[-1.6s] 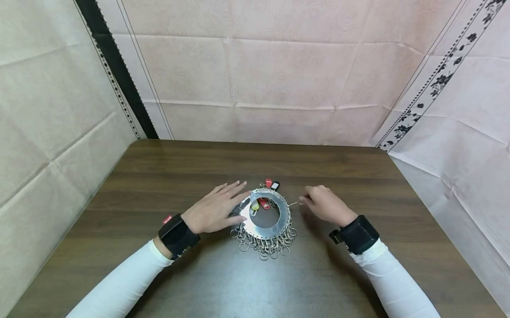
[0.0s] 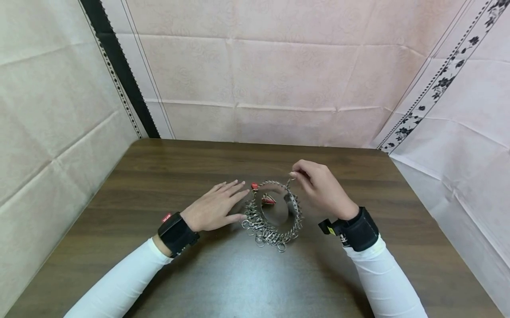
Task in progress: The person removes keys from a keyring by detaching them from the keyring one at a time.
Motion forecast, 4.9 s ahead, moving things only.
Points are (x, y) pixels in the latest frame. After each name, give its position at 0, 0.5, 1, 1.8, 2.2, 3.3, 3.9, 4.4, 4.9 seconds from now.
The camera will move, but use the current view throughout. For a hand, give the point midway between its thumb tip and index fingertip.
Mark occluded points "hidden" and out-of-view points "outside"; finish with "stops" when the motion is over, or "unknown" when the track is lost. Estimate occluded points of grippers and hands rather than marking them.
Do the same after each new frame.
metal keyring disc with small rings and keys: (273, 212) (285, 205) (287, 202) (283, 202) (283, 202) (276, 199) (268, 193) (263, 194) (264, 191)
right hand: (290, 175) (291, 168) (291, 161) (289, 160) (287, 161) (281, 158) stops

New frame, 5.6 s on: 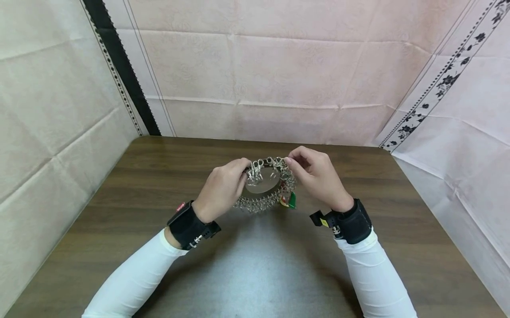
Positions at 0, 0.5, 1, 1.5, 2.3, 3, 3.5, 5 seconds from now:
metal keyring disc with small rings and keys: (265, 184) (256, 175) (252, 169) (251, 168) (254, 171) (250, 169) (252, 172) (273, 181)
left hand: (247, 170) (236, 161) (229, 155) (228, 154) (232, 156) (227, 154) (232, 157) (243, 175)
right hand: (285, 162) (284, 165) (290, 172) (283, 182) (279, 177) (294, 165) (302, 159) (307, 142)

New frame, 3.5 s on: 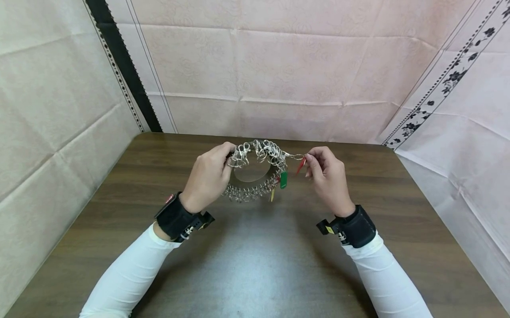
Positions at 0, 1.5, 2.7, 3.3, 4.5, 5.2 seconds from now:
metal keyring disc with small rings and keys: (254, 170) (275, 179) (278, 190) (263, 202) (253, 215) (251, 217)
left hand: (233, 155) (245, 173) (263, 195) (261, 169) (260, 176) (256, 180)
right hand: (305, 156) (310, 140) (299, 146) (279, 158) (266, 171) (265, 177)

